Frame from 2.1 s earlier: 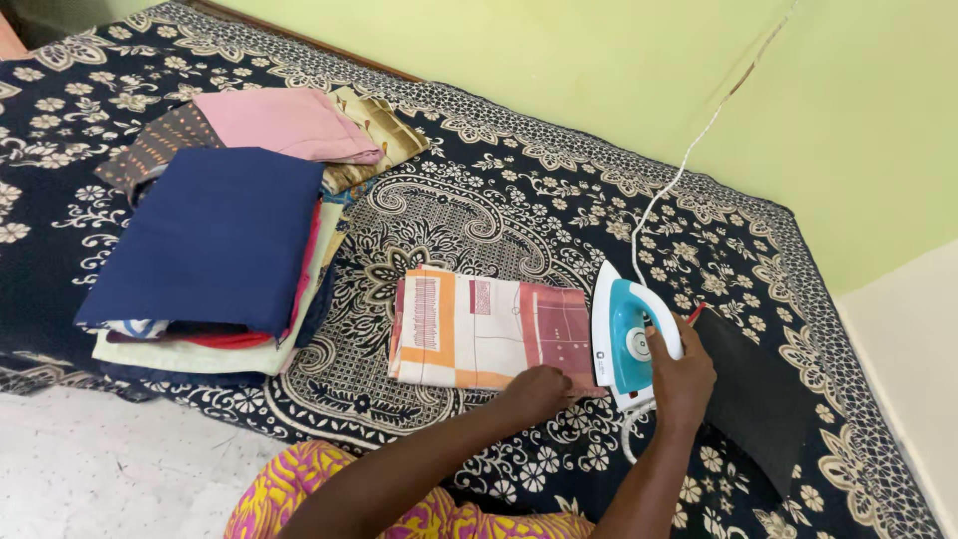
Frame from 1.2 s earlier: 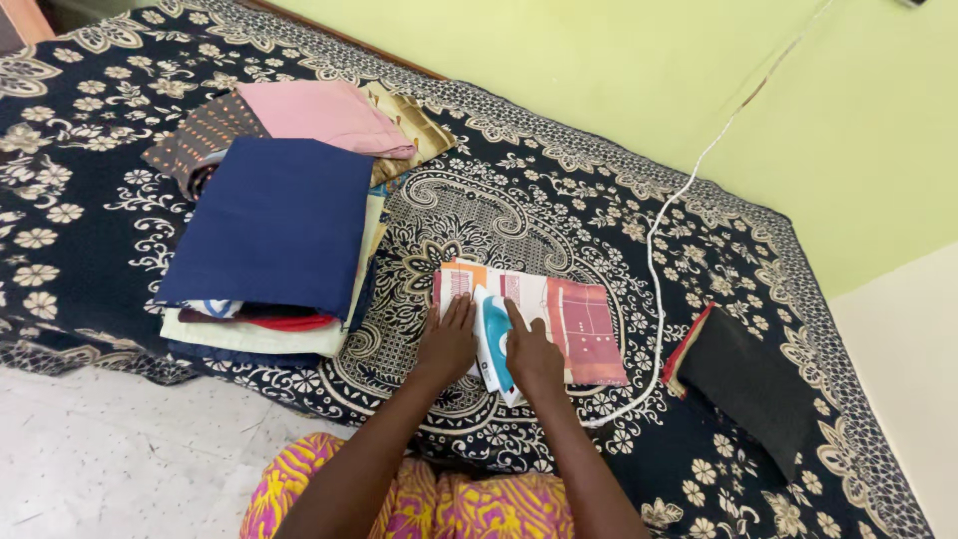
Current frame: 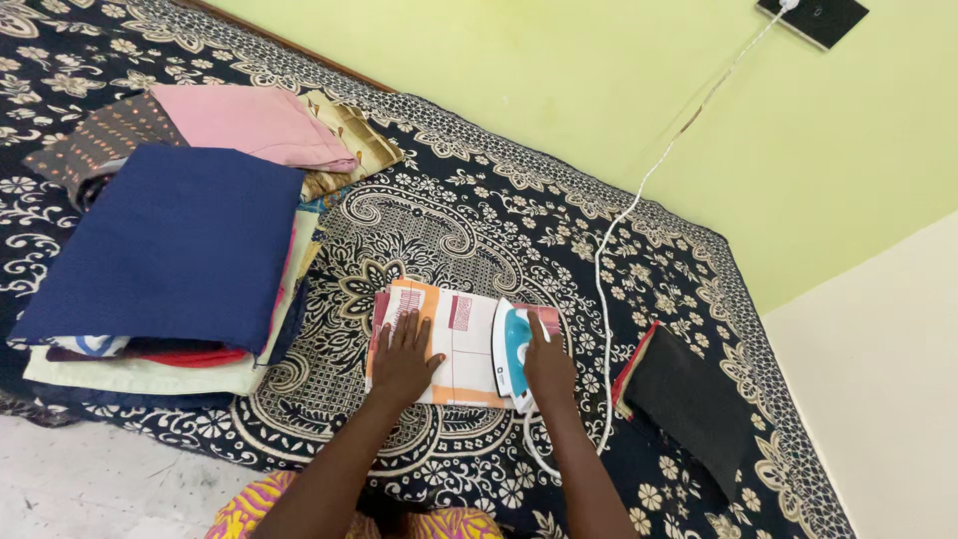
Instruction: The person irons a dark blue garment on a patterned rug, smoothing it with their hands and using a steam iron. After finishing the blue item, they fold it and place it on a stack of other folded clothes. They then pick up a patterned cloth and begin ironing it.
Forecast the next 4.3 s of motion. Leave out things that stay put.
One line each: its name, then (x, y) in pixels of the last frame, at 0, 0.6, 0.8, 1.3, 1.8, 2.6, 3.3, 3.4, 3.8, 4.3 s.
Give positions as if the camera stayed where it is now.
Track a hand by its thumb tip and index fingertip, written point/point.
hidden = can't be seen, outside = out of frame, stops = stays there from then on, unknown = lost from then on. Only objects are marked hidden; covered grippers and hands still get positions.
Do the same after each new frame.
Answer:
white and teal iron: (515, 350) (553, 336) (559, 349) (587, 370) (511, 352) (462, 359) (517, 349) (528, 366) (544, 329) (565, 389)
left hand: (442, 354)/(425, 317) (442, 355)/(420, 315) (443, 354)/(420, 314) (438, 344)/(409, 307) (413, 342)/(406, 310) stops
right hand: (533, 343)/(534, 311) (570, 329)/(574, 300) (577, 344)/(581, 314) (605, 366)/(609, 338) (532, 346)/(533, 313) (480, 354)/(478, 317) (534, 345)/(537, 311) (546, 360)/(548, 326) (562, 319)/(565, 291) (585, 377)/(588, 343)

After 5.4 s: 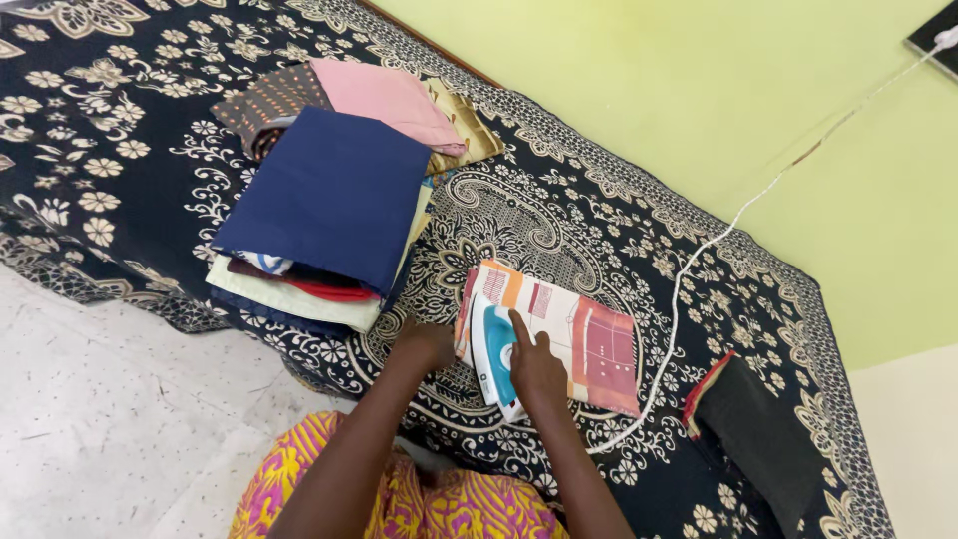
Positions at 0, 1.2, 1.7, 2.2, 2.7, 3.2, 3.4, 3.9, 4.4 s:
white and teal iron: (495, 352) (465, 300) (443, 357) (509, 337) (485, 297) (500, 356) (515, 325) (555, 359) (593, 327)
left hand: (447, 350)/(448, 343) (452, 265)/(454, 240) (436, 242)/(440, 221) (465, 289)/(472, 278) (465, 333)/(465, 331) (468, 331)/(467, 329) (491, 324)/(498, 297) (498, 330)/(491, 296) (506, 329)/(502, 295)
right hand: (514, 347)/(515, 309) (476, 292)/(477, 256) (458, 346)/(452, 302) (524, 332)/(528, 295) (501, 288)/(505, 256) (518, 353)/(524, 316) (527, 321)/(533, 287) (574, 360)/(579, 326) (611, 322)/(620, 293)

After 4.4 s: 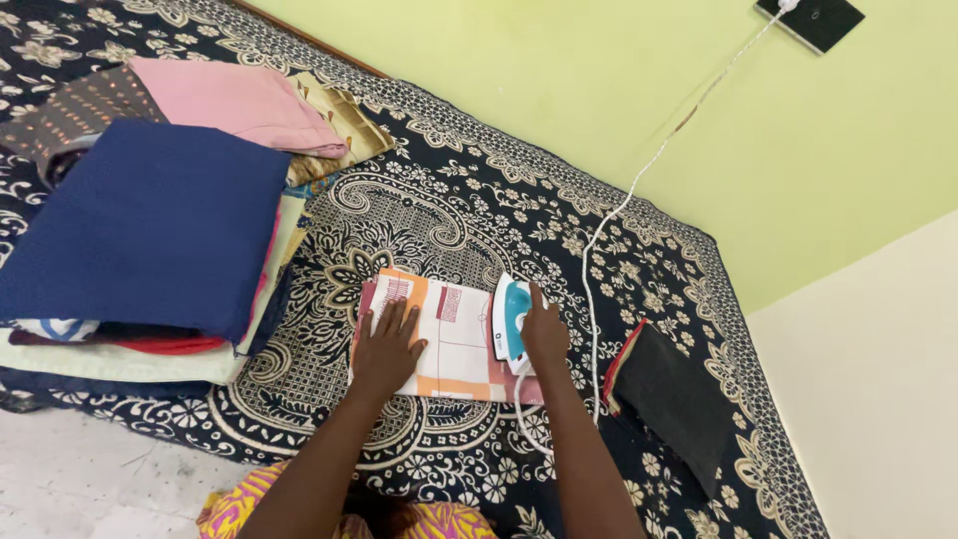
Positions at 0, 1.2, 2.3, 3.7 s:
white and teal iron: (513, 320) (458, 356) (459, 376) (551, 332)
right hand: (530, 313)/(535, 282) (484, 348)/(484, 314) (477, 374)/(477, 337) (569, 323)/(575, 297)

